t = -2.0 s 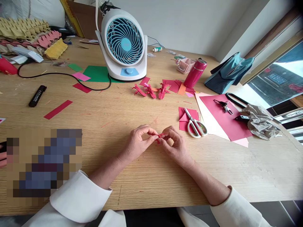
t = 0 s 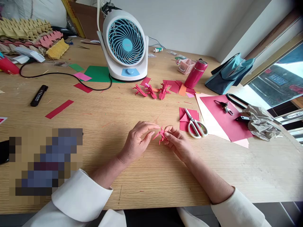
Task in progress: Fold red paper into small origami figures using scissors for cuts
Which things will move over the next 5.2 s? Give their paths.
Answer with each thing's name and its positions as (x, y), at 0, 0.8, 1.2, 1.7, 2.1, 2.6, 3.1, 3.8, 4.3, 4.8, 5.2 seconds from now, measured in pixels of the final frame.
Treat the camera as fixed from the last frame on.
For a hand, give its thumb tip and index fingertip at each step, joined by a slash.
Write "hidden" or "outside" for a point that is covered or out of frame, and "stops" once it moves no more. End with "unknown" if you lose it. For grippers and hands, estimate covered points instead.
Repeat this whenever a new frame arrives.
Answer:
small red origami figure: (161, 134) (156, 143) (157, 144) (157, 145) (159, 144) (158, 145) (159, 143) (158, 139) (158, 141) (159, 140) (158, 137)
left hand: (155, 131)/(160, 130) (159, 134)/(156, 131) (161, 136)/(157, 133) (161, 137)/(158, 134) (162, 138)/(159, 138) (163, 137)/(159, 140) (164, 139)/(159, 139) (165, 139)/(160, 139) (161, 136)/(158, 142) (161, 137)/(159, 140) (158, 135)/(158, 138)
right hand: (164, 133)/(166, 133) (163, 137)/(161, 132) (162, 137)/(161, 137) (161, 137)/(161, 138) (161, 137)/(162, 138) (162, 139)/(162, 140) (163, 137)/(163, 139) (163, 139)/(163, 141) (163, 139)/(162, 142) (162, 137)/(164, 140) (163, 139)/(160, 140)

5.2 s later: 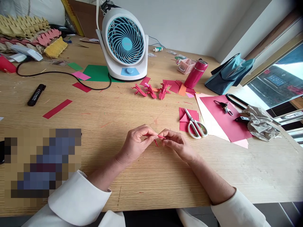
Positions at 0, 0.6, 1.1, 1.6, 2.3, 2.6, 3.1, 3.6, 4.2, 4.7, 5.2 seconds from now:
small red origami figure: (158, 138) (158, 142) (161, 143) (161, 144) (161, 144) (162, 143) (161, 144) (160, 143) (160, 145) (159, 144) (161, 142)
left hand: (158, 136)/(157, 138) (160, 140)/(161, 143) (161, 141)/(161, 144) (163, 142)/(161, 144) (163, 142)/(162, 145) (162, 141)/(162, 142) (161, 142)/(161, 143) (161, 141)/(160, 143) (160, 142)/(160, 144) (161, 140)/(160, 143) (161, 139)/(161, 141)
right hand: (163, 140)/(159, 140) (161, 140)/(162, 144) (159, 141)/(161, 145) (159, 142)/(162, 145) (160, 143)/(163, 147) (161, 142)/(163, 145) (161, 142)/(163, 144) (161, 141)/(163, 141) (161, 142)/(163, 140) (161, 142)/(164, 138) (160, 139)/(162, 144)

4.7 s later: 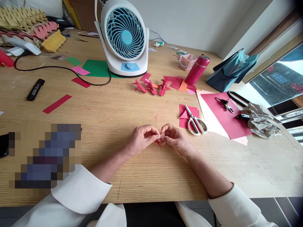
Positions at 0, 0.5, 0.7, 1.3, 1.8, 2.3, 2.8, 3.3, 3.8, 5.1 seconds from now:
right hand: (160, 138)/(163, 134) (160, 135)/(161, 140) (160, 135)/(162, 140) (160, 134)/(163, 139) (159, 134)/(163, 138) (161, 134)/(166, 140) (162, 132)/(165, 137) (160, 135)/(162, 140) stops

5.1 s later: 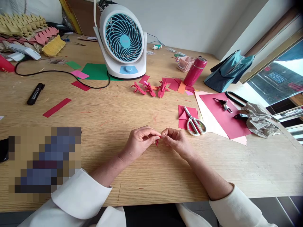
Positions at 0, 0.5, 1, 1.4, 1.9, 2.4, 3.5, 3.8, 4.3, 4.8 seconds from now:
small red origami figure: (158, 140) (158, 141) (157, 142) (157, 139) (158, 139) (157, 140) (154, 135) (157, 133) stops
left hand: (159, 137)/(161, 137) (160, 137)/(160, 139) (158, 137)/(157, 141) (154, 135)/(154, 139) (156, 135)/(157, 139) (155, 136)/(156, 140) (155, 128)/(157, 130) (157, 130)/(157, 133) (156, 132)/(150, 137) (159, 132)/(155, 133)

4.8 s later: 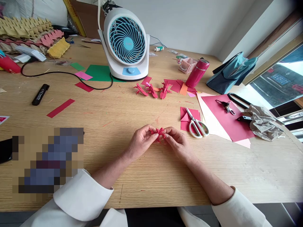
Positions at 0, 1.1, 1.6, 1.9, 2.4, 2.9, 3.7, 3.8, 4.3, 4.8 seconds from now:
left hand: (161, 134)/(158, 135) (160, 136)/(159, 139) (160, 137)/(159, 139) (158, 137)/(158, 138) (156, 138)/(157, 138) (159, 138)/(158, 139) (159, 138)/(157, 141) (160, 138)/(157, 141) (160, 136)/(160, 138) (161, 137)/(161, 134)
right hand: (164, 134)/(163, 136) (158, 138)/(161, 139) (158, 138)/(161, 139) (159, 138)/(161, 140) (160, 138)/(161, 140) (160, 139)/(161, 141) (161, 139)/(163, 141) (161, 138)/(163, 141) (162, 136)/(163, 140) (163, 135)/(164, 138)

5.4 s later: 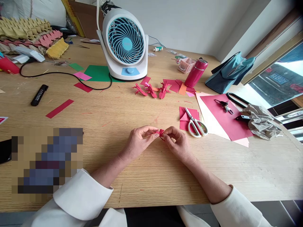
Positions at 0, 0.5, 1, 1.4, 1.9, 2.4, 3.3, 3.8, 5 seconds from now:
small red origami figure: (160, 132) (159, 133) (161, 133) (160, 133) (164, 129) (159, 131) (160, 134) (159, 137) (153, 108)
left hand: (159, 135)/(160, 132) (157, 135)/(158, 135) (159, 136)/(160, 136) (160, 136)/(160, 136) (157, 131)/(155, 134) (164, 137)/(161, 144) (151, 135)/(157, 137) (151, 134)/(156, 137) (144, 125)/(148, 122)
right hand: (162, 134)/(163, 137) (160, 136)/(160, 137) (160, 138)/(163, 140) (160, 137)/(163, 140) (166, 132)/(167, 136) (165, 136)/(163, 139) (166, 128)/(165, 128) (162, 132)/(162, 136) (155, 105)/(155, 109)

